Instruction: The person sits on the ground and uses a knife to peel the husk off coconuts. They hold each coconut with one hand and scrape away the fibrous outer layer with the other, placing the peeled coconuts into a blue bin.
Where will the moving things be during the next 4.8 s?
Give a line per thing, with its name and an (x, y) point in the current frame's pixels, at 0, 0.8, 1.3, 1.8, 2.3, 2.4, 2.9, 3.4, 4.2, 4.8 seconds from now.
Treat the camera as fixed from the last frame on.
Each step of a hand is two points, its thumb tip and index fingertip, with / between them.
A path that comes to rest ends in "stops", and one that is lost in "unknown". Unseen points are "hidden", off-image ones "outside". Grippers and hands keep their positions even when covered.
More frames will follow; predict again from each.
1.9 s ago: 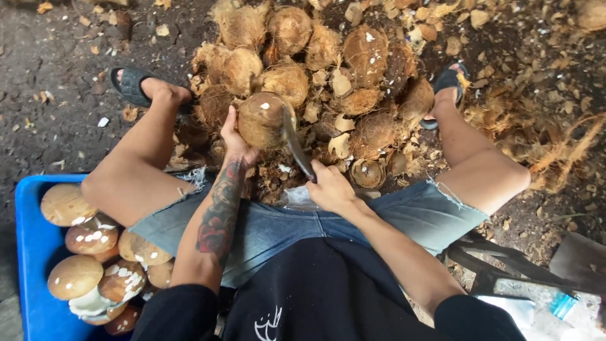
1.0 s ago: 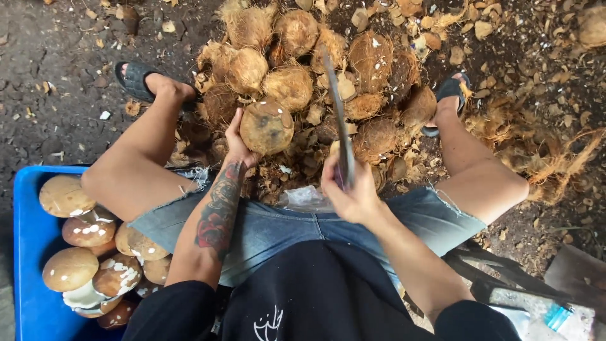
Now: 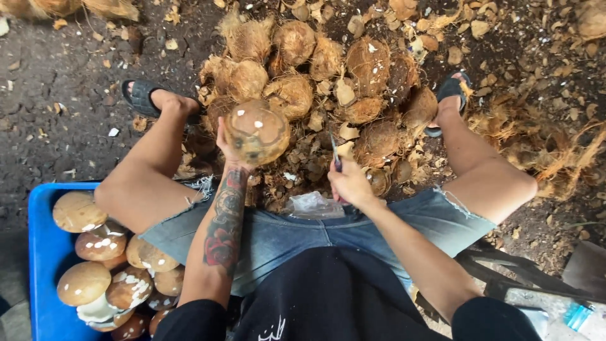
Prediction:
partly shelled brown coconut: (258, 132) (268, 131) (269, 123) (268, 123) (267, 122) (270, 128) (263, 125) (264, 121) (267, 118) (265, 127)
curved machete knife: (336, 157) (361, 134) (303, 154) (318, 158) (323, 133) (336, 127) (329, 121) (330, 139) (309, 135) (321, 153)
left hand: (229, 102)/(255, 96) (243, 113)/(264, 111) (241, 101)/(266, 99) (243, 109)/(262, 105) (236, 102)/(263, 97) (249, 111)/(265, 108) (233, 102)/(258, 98) stops
right hand: (333, 176)/(331, 181) (329, 180)/(331, 183) (317, 186)/(317, 173) (307, 191)/(305, 194) (321, 175)/(318, 173) (328, 178)/(326, 176) (330, 163)/(328, 159) (327, 161)/(327, 164) (298, 166)/(301, 169) (317, 176)/(317, 176)

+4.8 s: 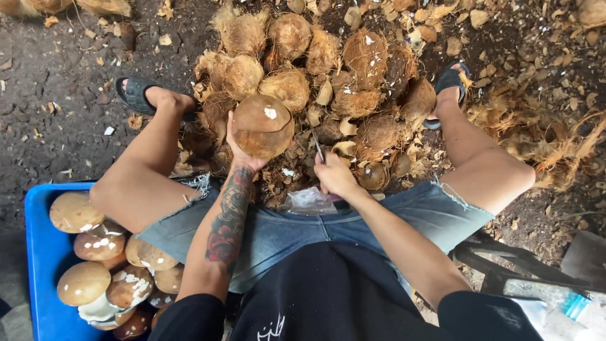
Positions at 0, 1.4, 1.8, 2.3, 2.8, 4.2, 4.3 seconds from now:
partly shelled brown coconut: (262, 127) (272, 118) (267, 118) (264, 116) (265, 120) (267, 125) (269, 126)
curved machete knife: (319, 152) (317, 141) (298, 141) (330, 116) (322, 141) (345, 122) (351, 158)
left hand: (231, 105)/(258, 101) (242, 107)/(263, 101) (240, 101)/(263, 100) (232, 103)/(257, 98) (232, 106)/(261, 97) (241, 110)/(261, 110) (244, 113)/(265, 113)
right hand: (316, 175)/(316, 175) (309, 176)/(314, 176) (300, 172)/(298, 157) (315, 175)/(316, 166) (319, 164)/(319, 167) (332, 167)/(327, 164) (324, 178)/(323, 180)

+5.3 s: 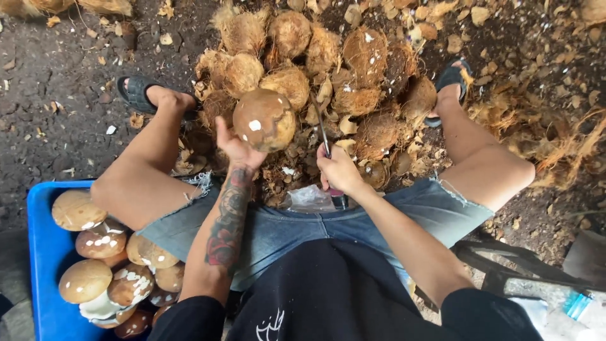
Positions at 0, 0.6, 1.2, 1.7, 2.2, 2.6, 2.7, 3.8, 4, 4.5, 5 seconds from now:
partly shelled brown coconut: (263, 120) (259, 122) (261, 120) (268, 126) (268, 130) (268, 133) (268, 130) (268, 132) (262, 125) stops
curved machete knife: (323, 133) (322, 150) (319, 154) (312, 154) (301, 147) (347, 129) (348, 161) (353, 141) (319, 158) (294, 141) (328, 118)
left hand: (218, 105)/(255, 93) (224, 107)/(252, 98) (222, 103)/(251, 97) (242, 109)/(260, 106) (246, 112)/(265, 112) (244, 110)/(264, 112) (245, 111)/(265, 114) (245, 114)/(261, 114) (234, 107)/(255, 106) (238, 107)/(256, 105) (240, 108)/(260, 106)
right hand: (320, 166)/(318, 167) (320, 169)/(319, 170) (313, 172)/(317, 187) (309, 177)/(315, 186) (307, 178)/(305, 164) (325, 166)/(319, 165) (322, 174)/(317, 174) (317, 166)/(311, 162) (316, 179)/(317, 181) (298, 169)/(300, 157) (315, 182)/(304, 173)

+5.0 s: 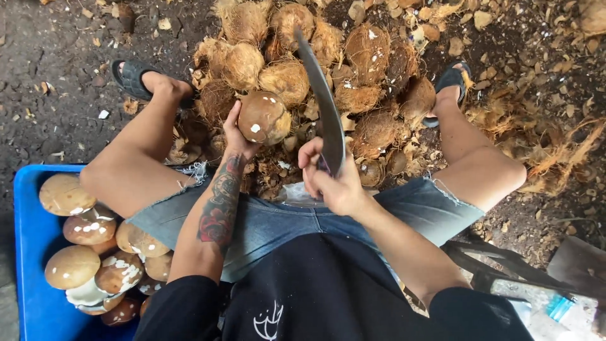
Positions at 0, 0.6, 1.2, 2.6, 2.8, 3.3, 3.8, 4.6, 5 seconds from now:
partly shelled brown coconut: (263, 117) (271, 119) (263, 124) (263, 122) (263, 120) (258, 122) (250, 115) (268, 125) (259, 114)
curved machete knife: (328, 114) (327, 128) (340, 128) (298, 139) (304, 144) (364, 123) (316, 129) (357, 155) (320, 131)
left hand: (238, 99)/(258, 98) (247, 100)/(270, 105) (237, 105)/(261, 108) (237, 103)/(267, 103) (235, 103)/(263, 102) (232, 104)/(255, 105) (214, 100)/(246, 94) (244, 109)/(262, 110) (227, 97)/(254, 96)
right hand: (311, 178)/(301, 168) (317, 166)/(306, 162) (323, 163)/(312, 153) (303, 170)/(307, 175) (306, 172)/(308, 176) (318, 181)/(313, 177) (314, 158)/(307, 155) (319, 168)/(311, 162) (317, 160)/(312, 158)

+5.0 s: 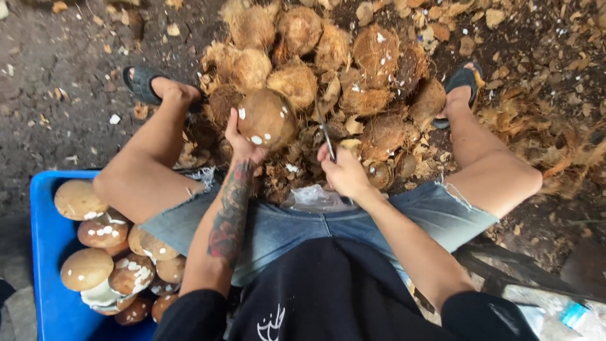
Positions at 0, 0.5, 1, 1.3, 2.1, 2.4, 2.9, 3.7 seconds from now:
partly shelled brown coconut: (266, 119) (271, 127) (277, 132) (276, 123) (275, 128) stops
curved machete knife: (327, 135) (334, 142) (324, 155) (321, 132) (338, 125) (323, 152) (329, 156) (309, 148)
left hand: (234, 103)/(260, 101) (237, 110)/(265, 105) (255, 111)/(270, 112) (246, 106)/(266, 102) (249, 106)/(268, 107) (243, 104)/(271, 103) (251, 110)/(270, 110) (254, 114)/(275, 110)
right hand: (324, 165)/(320, 163) (330, 168)/(328, 168) (328, 182)/(327, 181) (312, 172)/(314, 165) (325, 173)/(322, 171) (321, 175)/(323, 181) (332, 180)/(335, 187) (324, 178)/(319, 164)

